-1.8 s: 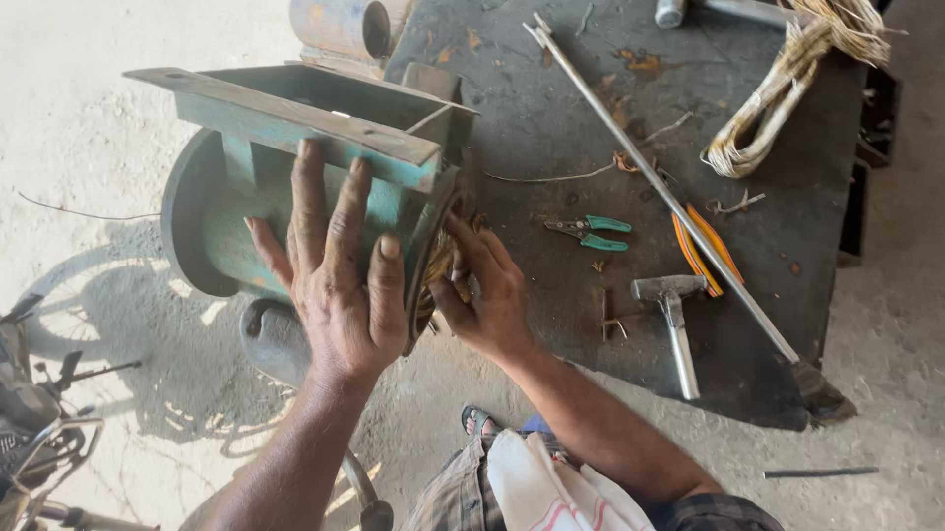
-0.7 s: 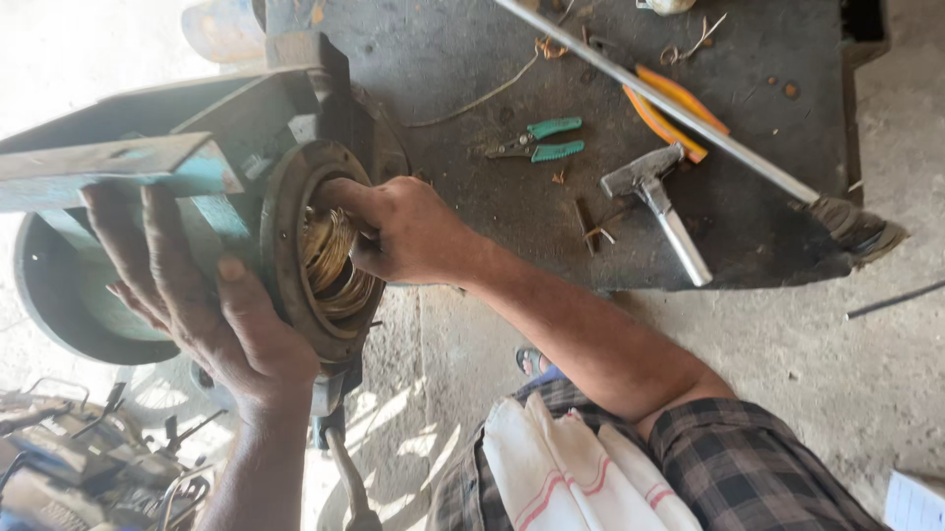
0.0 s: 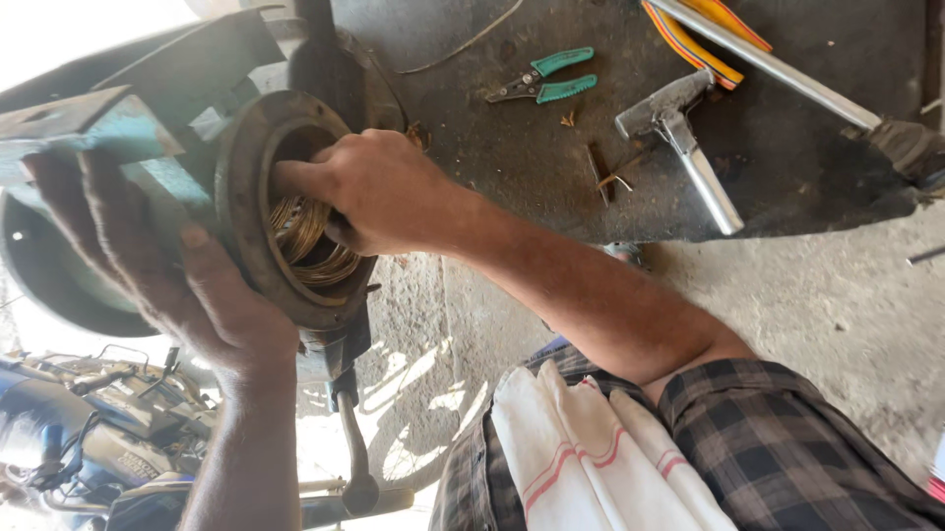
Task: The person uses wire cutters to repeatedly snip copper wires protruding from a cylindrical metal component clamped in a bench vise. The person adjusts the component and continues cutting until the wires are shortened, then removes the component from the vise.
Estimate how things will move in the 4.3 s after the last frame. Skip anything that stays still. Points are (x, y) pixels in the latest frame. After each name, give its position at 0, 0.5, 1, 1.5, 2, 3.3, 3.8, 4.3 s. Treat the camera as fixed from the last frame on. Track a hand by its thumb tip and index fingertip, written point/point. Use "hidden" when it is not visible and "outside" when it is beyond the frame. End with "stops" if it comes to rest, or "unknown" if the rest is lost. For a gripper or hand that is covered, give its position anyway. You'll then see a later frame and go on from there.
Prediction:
green-handled wire cutters: (539, 81) (539, 81) (539, 81) (539, 81) (539, 81) (539, 81) (524, 117) (512, 148)
copper wire windings: (301, 233) (294, 234) (263, 286) (263, 286) (263, 286) (292, 271) (285, 279) (285, 279)
left hand: (185, 232)/(105, 156) (175, 239)/(115, 173) (165, 379)/(130, 343) (359, 372)/(326, 351) (389, 303)/(336, 306) (425, 372)/(394, 347) (409, 372)/(383, 350) (397, 350)/(369, 331)
right hand: (335, 227)/(293, 184) (325, 235)/(294, 176) (543, 174)/(550, 124) (536, 162)/(527, 133) (436, 231)/(413, 197) (338, 296)/(306, 289) (485, 212)/(470, 147) (534, 166)/(526, 135)

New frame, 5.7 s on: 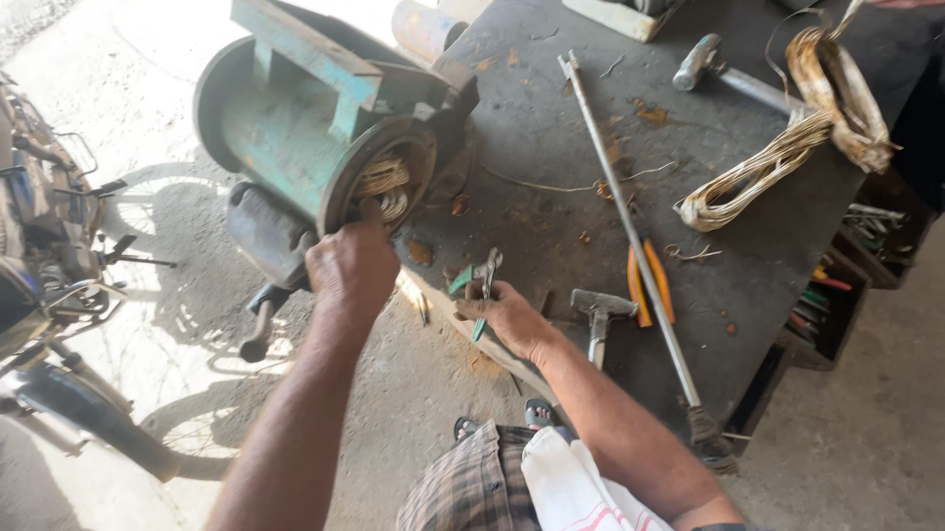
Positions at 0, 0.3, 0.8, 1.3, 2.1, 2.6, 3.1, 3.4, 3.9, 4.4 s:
green-handled wire cutters: (481, 288) (424, 273) (403, 279) (399, 277) (393, 280) (385, 286) (379, 285) (381, 285) (377, 295) (377, 293)
copper wire windings: (384, 181) (383, 185) (386, 189) (383, 195) (377, 197) (377, 198) (378, 196) (375, 200) (379, 202) (382, 195)
left hand: (373, 235)/(367, 210) (373, 239)/(368, 213) (384, 218)/(370, 224) (381, 224)/(364, 240) (378, 222)/(364, 239) (378, 222)/(362, 228) (375, 226)/(358, 229) (376, 226)/(358, 230) (379, 230)/(366, 227) (379, 225)/(370, 224)
right hand: (456, 302)/(461, 301) (421, 308)/(405, 290) (411, 299)/(379, 271) (408, 291)/(378, 272) (409, 295)/(391, 296) (405, 301)/(383, 290) (383, 290)/(372, 282) (380, 286)/(369, 281) (381, 280)/(371, 288) (381, 291)/(370, 290)

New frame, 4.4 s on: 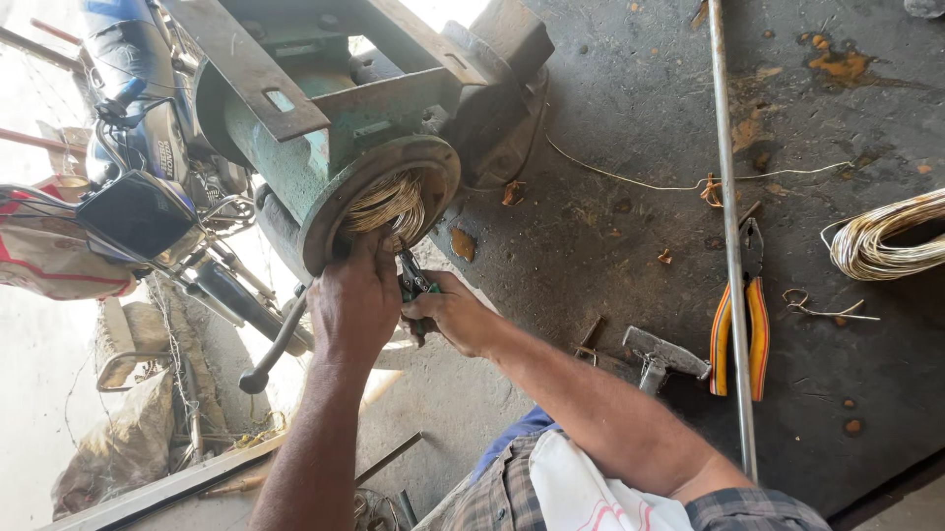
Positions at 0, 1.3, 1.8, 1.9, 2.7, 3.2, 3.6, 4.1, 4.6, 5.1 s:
green-handled wire cutters: (416, 285) (419, 274) (424, 284) (425, 281) (420, 278) (426, 292) (420, 289) (419, 282) (420, 280) (520, 244)
left hand: (385, 244)/(381, 237) (385, 245)/(377, 240) (397, 243)/(390, 238) (395, 244)/(390, 240) (390, 244)/(389, 248) (390, 244)/(388, 245) (390, 249)/(386, 256) (387, 250)/(385, 252) (391, 250)/(389, 249) (398, 280)/(385, 254)
right hand: (406, 299)/(404, 287) (409, 303)/(399, 297) (408, 295)/(402, 299) (412, 300)/(407, 297) (401, 281)/(400, 289) (413, 306)/(415, 296) (411, 307)/(408, 298) (408, 297)/(405, 302) (406, 283)/(409, 299) (477, 242)/(507, 242)

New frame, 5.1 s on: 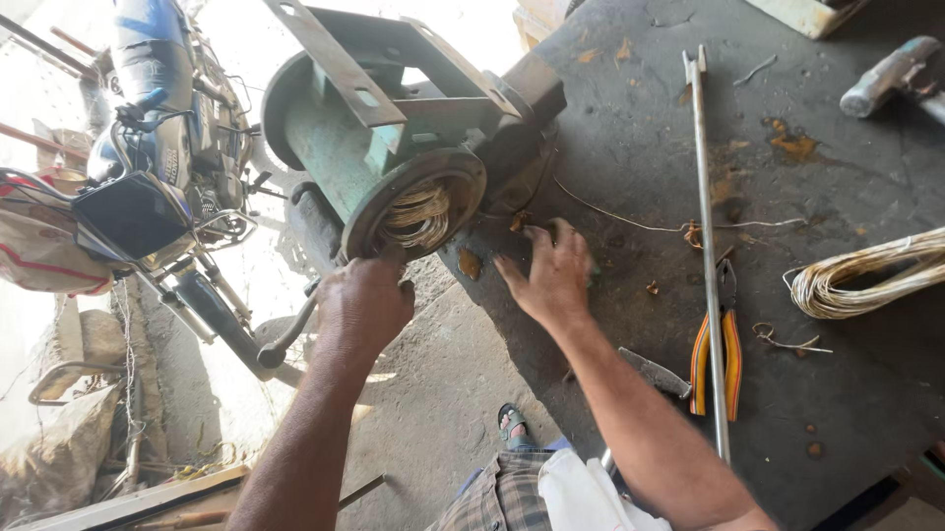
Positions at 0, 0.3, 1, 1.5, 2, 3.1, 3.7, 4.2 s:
green-handled wire cutters: (519, 262) (571, 249) (571, 249) (561, 241) (567, 258) (511, 297) (437, 279) (435, 267)
copper wire windings: (416, 215) (418, 208) (411, 206) (403, 200) (412, 191) (390, 210) (421, 196) (429, 201)
left hand: (408, 282)/(397, 258) (411, 276)/(396, 263) (381, 284)/(386, 274) (403, 298)/(398, 280) (423, 250)/(420, 233) (443, 294)/(455, 269) (419, 269)/(388, 218) (430, 268)/(400, 219)
right hand: (482, 256)/(506, 260) (413, 224)/(429, 238) (485, 205)/(481, 190) (555, 262)/(564, 237) (558, 273)/(582, 264) (510, 311)/(500, 317) (435, 294)/(421, 283) (436, 285)/(422, 270)

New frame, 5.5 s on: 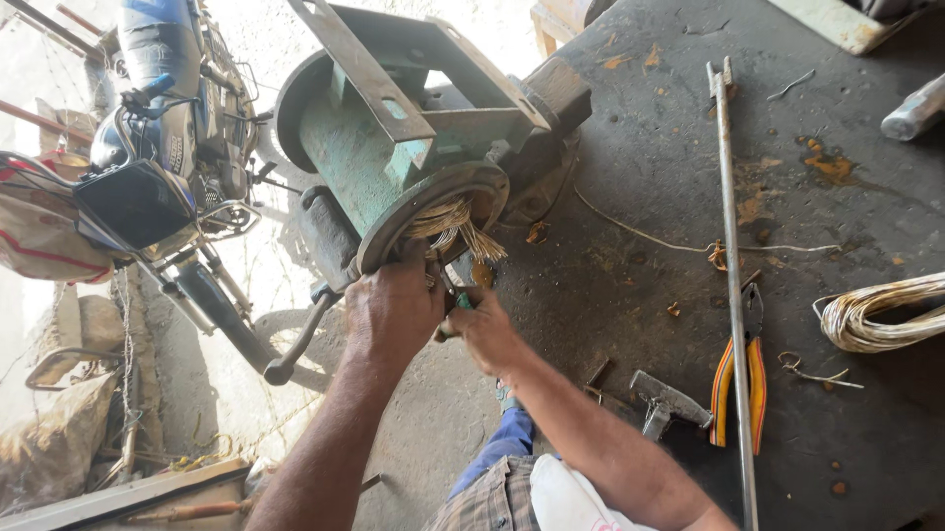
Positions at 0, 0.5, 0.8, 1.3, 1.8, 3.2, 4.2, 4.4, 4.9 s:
left hand: (440, 277)/(420, 246) (441, 284)/(415, 255) (441, 272)/(415, 243) (438, 266)/(423, 254) (432, 259)/(422, 256) (428, 254)/(416, 251) stops
right hand: (448, 319)/(439, 306) (452, 325)/(451, 302) (450, 325)/(443, 324) (446, 314)/(437, 314) (444, 316)/(435, 315) (438, 301)/(432, 311) (440, 314)/(432, 314) (439, 323)/(431, 324) (437, 314)/(431, 316)

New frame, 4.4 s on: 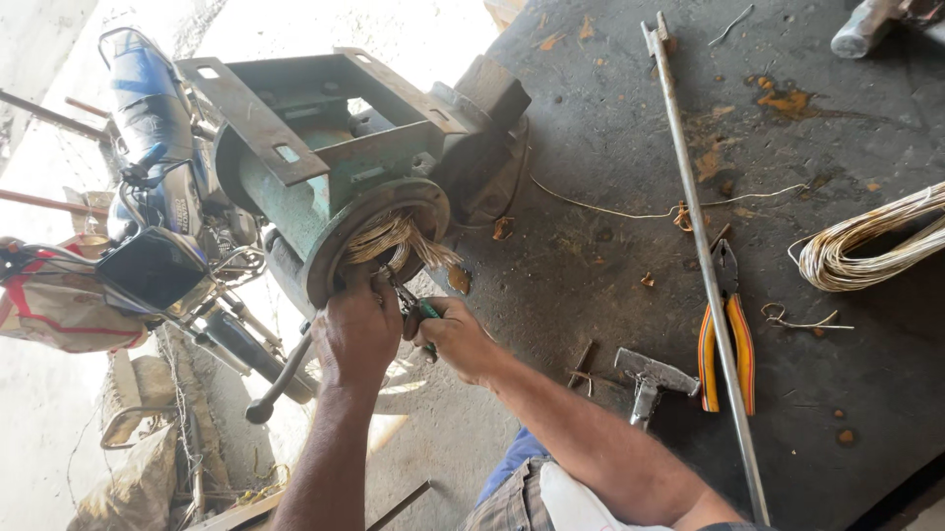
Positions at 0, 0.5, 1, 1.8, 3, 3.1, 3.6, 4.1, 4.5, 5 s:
green-handled wire cutters: (415, 305) (410, 301) (409, 299) (545, 264) (545, 264) (545, 264) (545, 264) (545, 264) (536, 286) (566, 293)
copper wire windings: (388, 237) (385, 235) (381, 232) (387, 232) (401, 222) (399, 219) (408, 223) (393, 221) (389, 227) (385, 228)
left hand: (381, 274)/(372, 267) (381, 270)/(377, 267) (380, 272)/(375, 273) (388, 307)/(373, 290) (400, 303)/(403, 286) (402, 300)/(403, 283) (369, 306)/(377, 297) (382, 310)/(382, 293) (373, 318)/(373, 304) (420, 318)/(402, 281)
right hand: (418, 328)/(411, 330) (415, 320)/(410, 323) (416, 318)/(410, 329) (439, 288)/(456, 263) (434, 253)/(435, 242) (433, 251)/(437, 242) (443, 241)/(452, 242) (506, 278)/(534, 218) (545, 301)/(549, 238) (548, 299)/(568, 287)

